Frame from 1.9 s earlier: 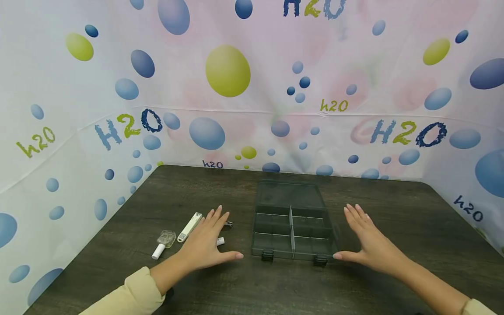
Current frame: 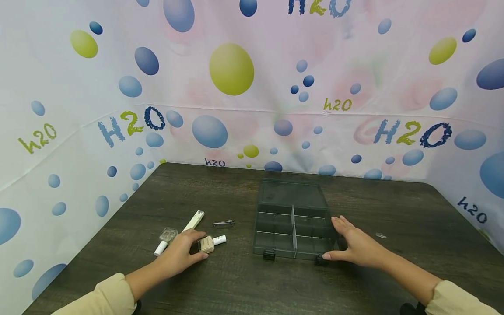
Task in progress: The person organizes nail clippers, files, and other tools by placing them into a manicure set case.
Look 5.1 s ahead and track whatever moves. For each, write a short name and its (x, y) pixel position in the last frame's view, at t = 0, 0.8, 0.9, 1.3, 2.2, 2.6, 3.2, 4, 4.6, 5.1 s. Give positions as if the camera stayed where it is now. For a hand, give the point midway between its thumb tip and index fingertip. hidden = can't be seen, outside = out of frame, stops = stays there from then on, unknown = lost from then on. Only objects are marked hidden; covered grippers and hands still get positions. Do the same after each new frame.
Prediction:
beige nail polish bottle with white cap: (211, 243) (215, 242) (217, 242) (226, 237) (251, 231) (269, 232) (273, 235) stops
left hand: (206, 247) (209, 245) (211, 244) (219, 240) (245, 234) (263, 232) (269, 235) (262, 238) (262, 225) (235, 224)

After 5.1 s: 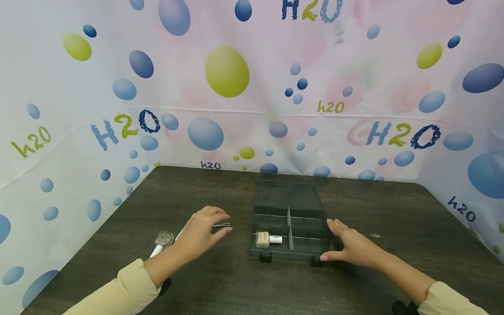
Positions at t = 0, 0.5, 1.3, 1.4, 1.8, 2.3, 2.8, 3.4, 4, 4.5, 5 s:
clear nail polish bottle with white cap: (162, 242) (162, 242) (162, 242) (162, 242) (162, 243) (163, 243) (161, 242) (175, 232) (194, 229) (214, 230) (235, 231)
left hand: (230, 226) (206, 228) (163, 234) (157, 239) (157, 257) (153, 257) (151, 251) (163, 239) (183, 235) (204, 236) (226, 236)

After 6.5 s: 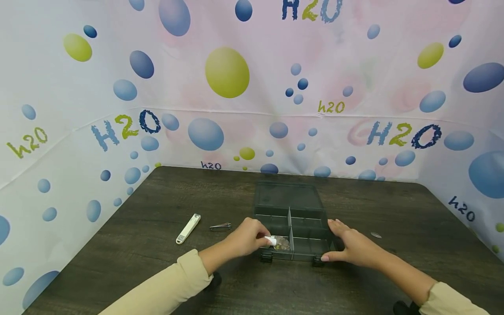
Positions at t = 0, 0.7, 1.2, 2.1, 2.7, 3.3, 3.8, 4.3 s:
small metal nail clipper: (220, 226) (220, 226) (220, 226) (220, 226) (220, 226) (220, 226) (222, 224) (232, 217)
left hand: (271, 244) (266, 247) (269, 237) (222, 221) (217, 229) (215, 231) (218, 227) (227, 220)

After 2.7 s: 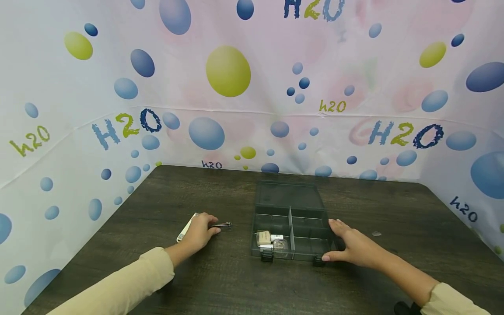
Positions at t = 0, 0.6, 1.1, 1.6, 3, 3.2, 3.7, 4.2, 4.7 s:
small metal nail clipper: (221, 225) (221, 225) (223, 223) (233, 216) (274, 214) stops
left hand: (218, 228) (216, 230) (218, 226) (228, 219) (271, 215) (268, 219) (267, 219) (279, 214) (278, 213)

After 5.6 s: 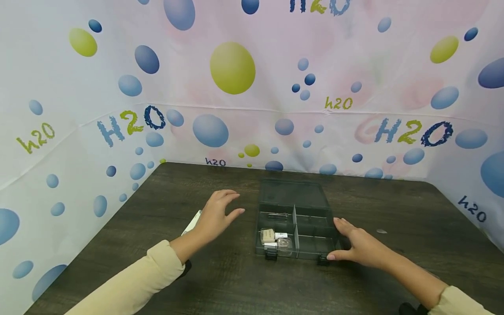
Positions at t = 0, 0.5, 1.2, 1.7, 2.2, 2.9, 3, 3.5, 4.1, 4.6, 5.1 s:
large cream nail clipper: (191, 224) (191, 224) (191, 224) (192, 224) (194, 224) (206, 223) (209, 222) (228, 213) (250, 208) (271, 209) (277, 215)
left hand: (241, 204) (211, 212) (191, 231) (187, 235) (187, 230) (198, 227) (201, 226) (220, 216) (243, 212) (264, 211) (271, 217)

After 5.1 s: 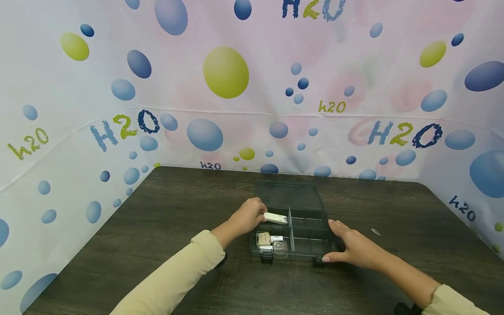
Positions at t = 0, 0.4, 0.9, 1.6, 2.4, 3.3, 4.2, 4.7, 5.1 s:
left hand: (267, 219) (269, 222) (265, 223) (265, 222) (267, 217) (262, 234) stops

